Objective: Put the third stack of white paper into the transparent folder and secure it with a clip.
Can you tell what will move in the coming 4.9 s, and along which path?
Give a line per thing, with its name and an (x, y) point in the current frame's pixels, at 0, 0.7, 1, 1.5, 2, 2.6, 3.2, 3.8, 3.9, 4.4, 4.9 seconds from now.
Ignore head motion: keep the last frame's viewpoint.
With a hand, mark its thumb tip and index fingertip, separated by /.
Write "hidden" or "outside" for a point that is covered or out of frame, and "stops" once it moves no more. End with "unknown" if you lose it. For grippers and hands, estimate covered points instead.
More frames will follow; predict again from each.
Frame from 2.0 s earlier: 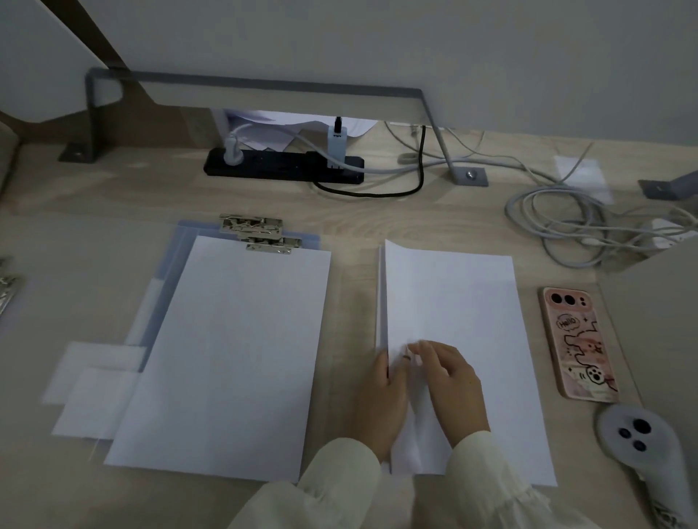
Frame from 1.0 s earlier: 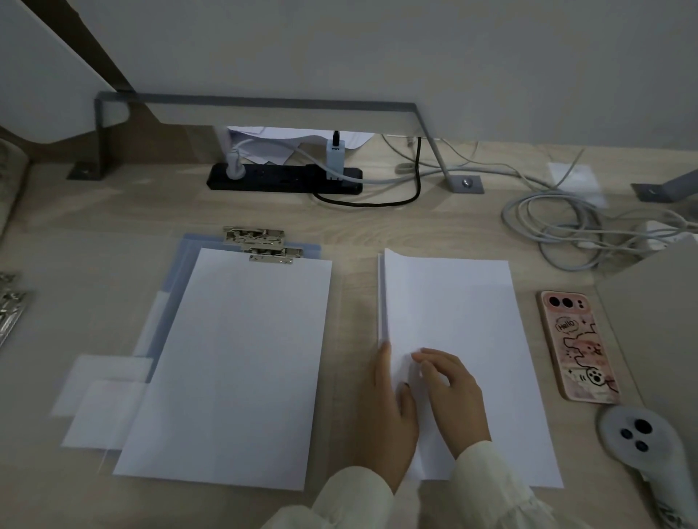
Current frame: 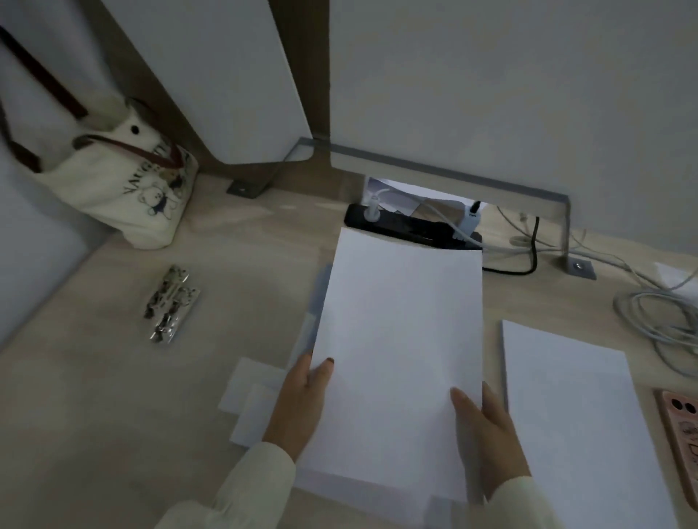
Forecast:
stack of white paper: (398, 358) (253, 350) (253, 351) (260, 350) (261, 353) (241, 352) (241, 347) (243, 352) stops
transparent folder with metal clips: (289, 365) (334, 362) (335, 360) (331, 358) (327, 359) (334, 362) (325, 358) (329, 359) stops
left hand: (332, 358)/(339, 345) (154, 331)/(170, 334) (159, 334)/(162, 331) (155, 347)/(166, 351) (172, 266)/(171, 298) (174, 287)/(190, 284) (165, 302)/(167, 312) (140, 301)/(165, 331) (142, 301)/(165, 331) (154, 332)/(168, 342) (156, 338)/(163, 353)
right hand: (452, 395)/(444, 381) (288, 375)/(288, 364) (287, 376)/(285, 365) (295, 378)/(298, 367) (292, 380)/(294, 366) (272, 380)/(272, 365) (269, 374)/(271, 358) (272, 378)/(274, 363) stops

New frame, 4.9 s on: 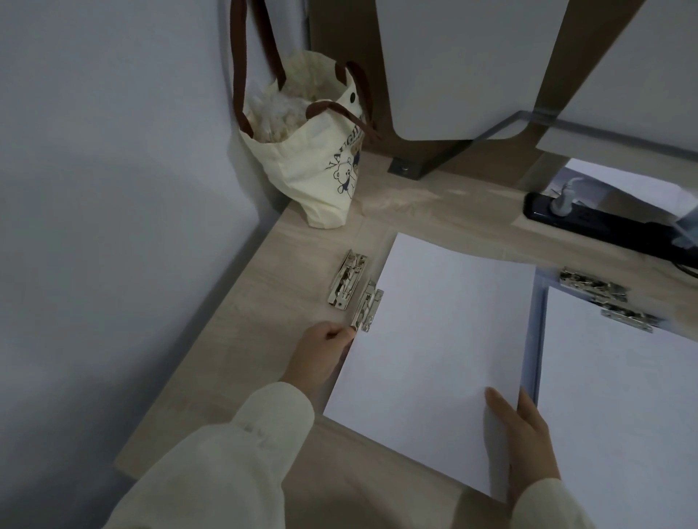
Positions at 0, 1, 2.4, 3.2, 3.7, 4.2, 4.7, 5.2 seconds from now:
stack of white paper: (438, 358) (497, 345) (646, 430) (293, 491) outside outside (314, 459) (393, 357)
transparent folder with metal clips: (520, 376) (542, 388) (640, 426) (291, 485) outside outside (314, 454) (392, 356)
transparent folder with metal clips: (352, 279) (352, 279) (352, 279) (514, 366) (502, 363) (509, 377) (508, 370) (515, 364)
left hand: (355, 328)/(360, 344) (476, 299)/(494, 314) (645, 512)/(629, 482) outside outside outside outside/(295, 522) (385, 405)/(381, 382)
right hand: (482, 393)/(480, 377) (535, 349)/(498, 336) outside (456, 450)/(466, 384) (452, 422)/(443, 378) (496, 465)/(475, 401) (502, 469)/(481, 409) (499, 467)/(485, 404)

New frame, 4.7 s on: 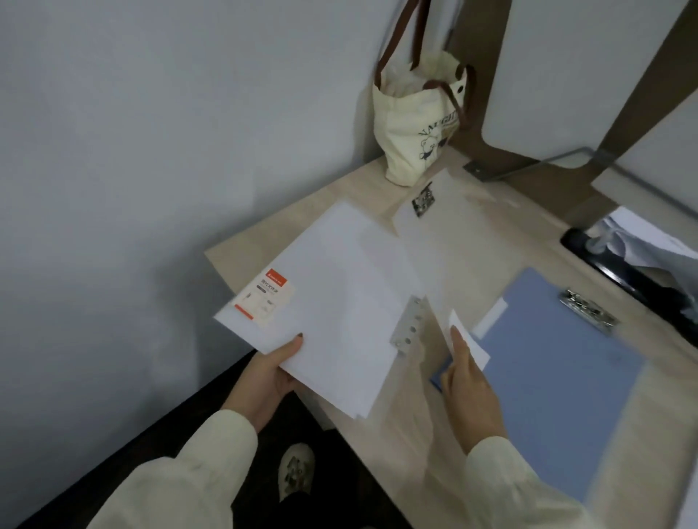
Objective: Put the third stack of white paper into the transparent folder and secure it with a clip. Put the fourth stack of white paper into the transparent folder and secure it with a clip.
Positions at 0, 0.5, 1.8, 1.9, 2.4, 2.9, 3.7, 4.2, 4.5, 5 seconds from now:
stack of white paper: (325, 305) (403, 288) (410, 271) stops
transparent folder with metal clips: (325, 305) (402, 289) (408, 272) stops
left hand: (303, 334)/(305, 315) (387, 295)/(389, 288) (440, 323)/(455, 332) (489, 345)/(506, 356) outside outside outside outside outside outside
right hand: (449, 366)/(453, 326) (448, 357)/(457, 323) (473, 374)/(481, 346) (521, 408)/(527, 374) outside outside outside outside outside outside

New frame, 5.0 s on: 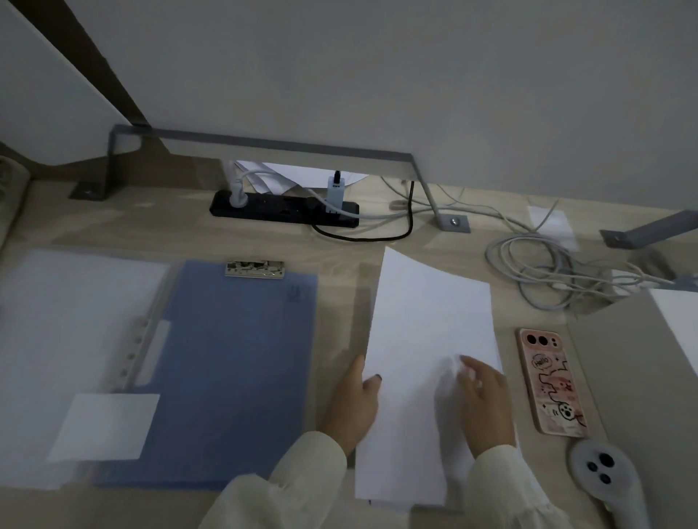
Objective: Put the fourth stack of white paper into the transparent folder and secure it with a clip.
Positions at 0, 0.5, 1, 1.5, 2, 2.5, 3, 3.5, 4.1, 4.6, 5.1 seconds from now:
stack of white paper: (428, 376) (251, 365) (231, 380) (226, 379) (226, 380) (220, 390) (208, 390) (217, 388) (226, 393) (229, 390) (231, 382)
left hand: (375, 371)/(371, 354) (187, 362)/(187, 341) (170, 366)/(171, 375) (168, 364)/(169, 376) (167, 375)/(170, 385) (165, 381)/(166, 390) (166, 382)/(153, 392) (166, 379)/(163, 392) (159, 381)/(171, 374) (164, 380)/(171, 377) (151, 352)/(149, 371)
right hand: (461, 374)/(458, 357) (312, 368)/(306, 378) (295, 381)/(298, 371) (247, 303)/(252, 292) (264, 287)/(257, 265) (237, 295)/(239, 273) (236, 299)/(239, 277) (253, 254)/(258, 259) (310, 339)/(315, 328) (297, 352)/(291, 360) (307, 336)/(301, 352)

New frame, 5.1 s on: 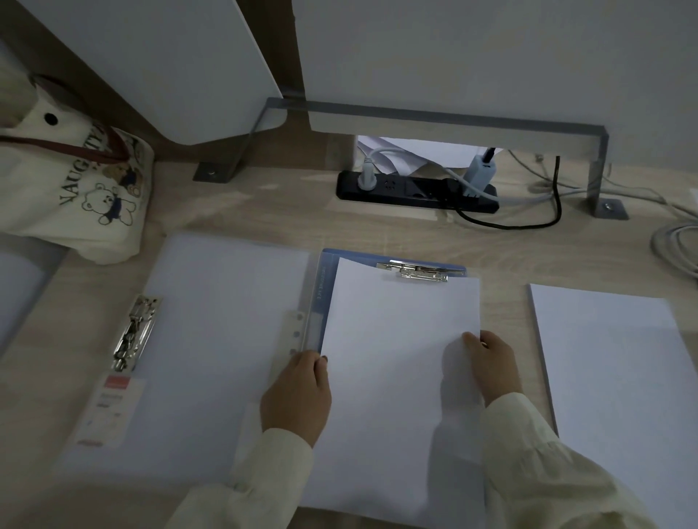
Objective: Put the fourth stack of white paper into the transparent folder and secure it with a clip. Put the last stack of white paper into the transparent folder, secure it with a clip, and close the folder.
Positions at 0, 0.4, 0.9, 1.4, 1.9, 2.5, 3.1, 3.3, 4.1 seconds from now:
stack of white paper: (399, 384) (398, 382) (396, 380) (396, 379) (394, 380) (397, 373) (392, 363) (392, 362) (409, 376)
left hand: (319, 349)/(320, 370) (320, 351)/(315, 366) (318, 350)/(313, 364) (318, 351)/(313, 364) (310, 383)/(344, 332) (372, 374)/(363, 336) (373, 376)/(364, 335) (374, 376)/(364, 338) (369, 397)/(368, 361)
right hand: (467, 336)/(463, 353) (464, 329)/(468, 350) (464, 329)/(464, 349) (463, 330)/(464, 350) (462, 332)/(470, 303) (457, 264)/(464, 254) (382, 276)/(385, 258) (380, 282)/(383, 265) (549, 367)/(545, 349)

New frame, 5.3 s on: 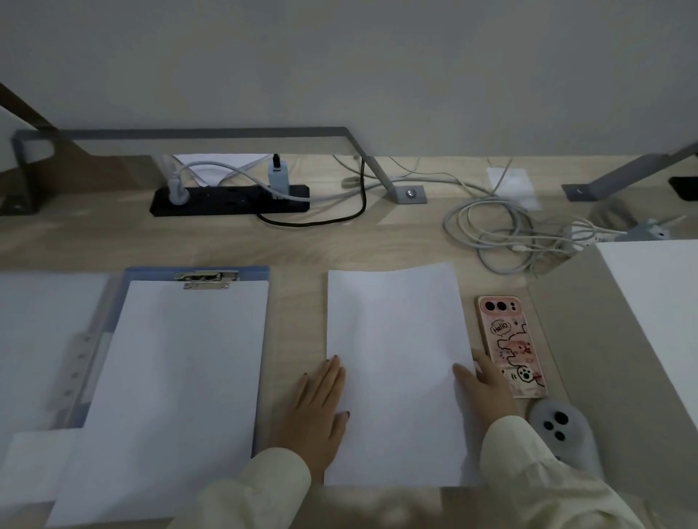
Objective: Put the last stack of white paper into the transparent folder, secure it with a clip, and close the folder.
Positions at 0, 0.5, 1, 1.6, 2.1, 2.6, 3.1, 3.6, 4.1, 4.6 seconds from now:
stack of white paper: (400, 371) (26, 364) outside outside outside outside outside outside outside outside
transparent folder with metal clips: (89, 376) (89, 376) (130, 380) (154, 383) (161, 380) (156, 381) (163, 378) (145, 378) (150, 378) (138, 380)
left hand: (347, 399)/(334, 354) (201, 331)/(213, 317) outside outside outside outside outside outside outside outside
right hand: (454, 369)/(447, 356) (343, 335)/(339, 324) (91, 379)/(87, 356) (69, 403)/(58, 383) (59, 411)/(87, 387) (96, 410)/(97, 389) (63, 420)/(66, 396) (64, 420)/(58, 402) (66, 426)/(64, 403) (70, 422)/(86, 393)

